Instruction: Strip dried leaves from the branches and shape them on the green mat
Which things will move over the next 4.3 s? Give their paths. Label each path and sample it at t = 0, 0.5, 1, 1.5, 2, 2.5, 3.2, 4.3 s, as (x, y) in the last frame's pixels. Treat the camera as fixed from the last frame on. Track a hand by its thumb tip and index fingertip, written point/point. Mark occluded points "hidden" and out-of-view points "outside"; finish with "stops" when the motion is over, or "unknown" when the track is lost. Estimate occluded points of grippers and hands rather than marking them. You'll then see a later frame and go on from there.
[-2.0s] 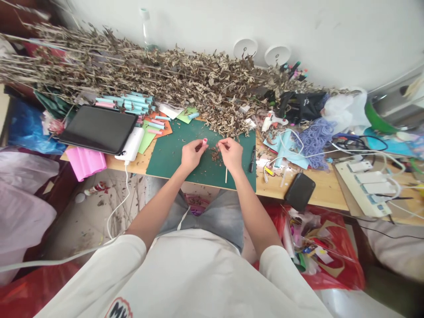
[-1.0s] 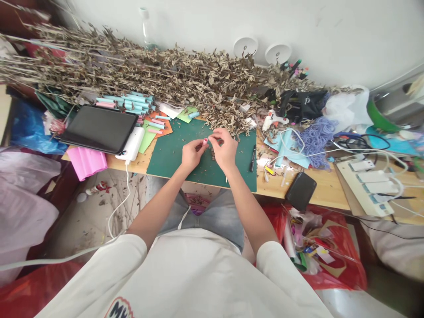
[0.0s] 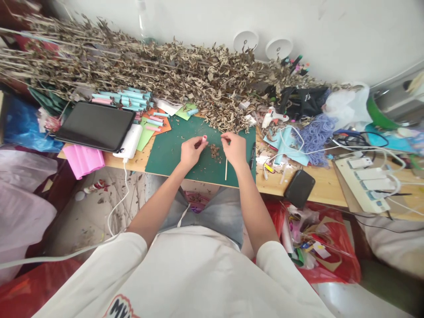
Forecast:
right hand: (224, 139)/(219, 137) (219, 141)/(215, 141) (208, 134)/(204, 134) (204, 142)/(205, 139) (207, 136)/(204, 137) (207, 136)/(205, 137) (207, 135)/(206, 133) (219, 137)/(215, 137)

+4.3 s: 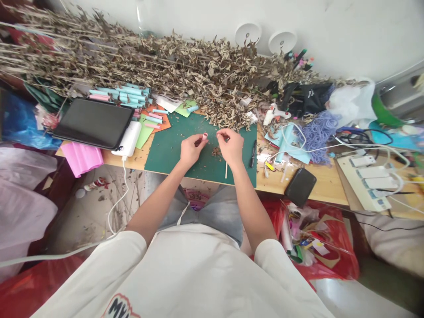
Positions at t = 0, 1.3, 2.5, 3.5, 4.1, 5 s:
right hand: (219, 135)/(215, 135) (206, 138)/(202, 130) (224, 146)/(219, 142) (207, 134)/(203, 137) (205, 137)/(201, 136) (205, 137)/(203, 137)

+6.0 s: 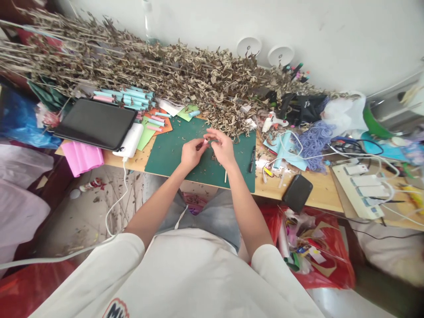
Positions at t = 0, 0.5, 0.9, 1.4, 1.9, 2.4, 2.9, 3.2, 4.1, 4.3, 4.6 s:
thin wooden stick: (226, 176) (226, 176) (226, 176) (226, 176) (226, 176) (231, 150) (230, 114) (224, 116) (218, 117) (218, 118) (212, 124)
right hand: (212, 142)/(205, 131) (219, 153)/(215, 133) (213, 155)/(208, 139) (212, 153)/(207, 138) (231, 145)/(230, 133) (235, 155)/(234, 157) (236, 124)/(231, 121) (226, 127)/(222, 128) (221, 120)/(217, 121) (222, 122)/(218, 123) (213, 127)/(210, 130)

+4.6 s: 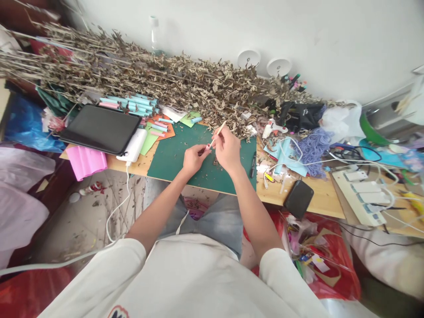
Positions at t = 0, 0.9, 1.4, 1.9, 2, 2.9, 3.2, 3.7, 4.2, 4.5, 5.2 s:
right hand: (216, 133)/(212, 136) (221, 131)/(216, 131) (218, 131)/(212, 129) (214, 133)/(209, 132) (214, 132)/(209, 131) (215, 130)/(211, 132) (209, 130)/(204, 132) (212, 129)/(208, 131) (213, 131)/(209, 134) (212, 131)/(208, 134) (209, 131)/(205, 135)

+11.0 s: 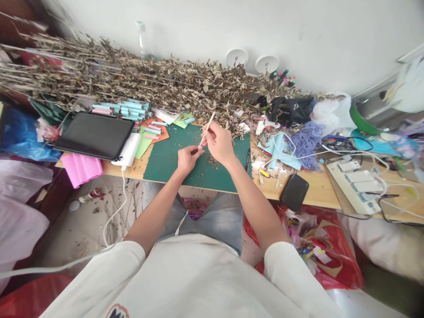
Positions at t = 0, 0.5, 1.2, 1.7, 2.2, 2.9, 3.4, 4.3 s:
thin wooden stick: (207, 129) (226, 128) (226, 137) (228, 135) (225, 137) (208, 127) (205, 128) (233, 163)
right hand: (204, 130)/(202, 133) (222, 129)/(217, 129) (224, 137)/(219, 137) (231, 133)/(226, 134) (228, 134)/(223, 135) (203, 132)/(202, 135) (203, 132)/(201, 135) (235, 156)/(239, 153)

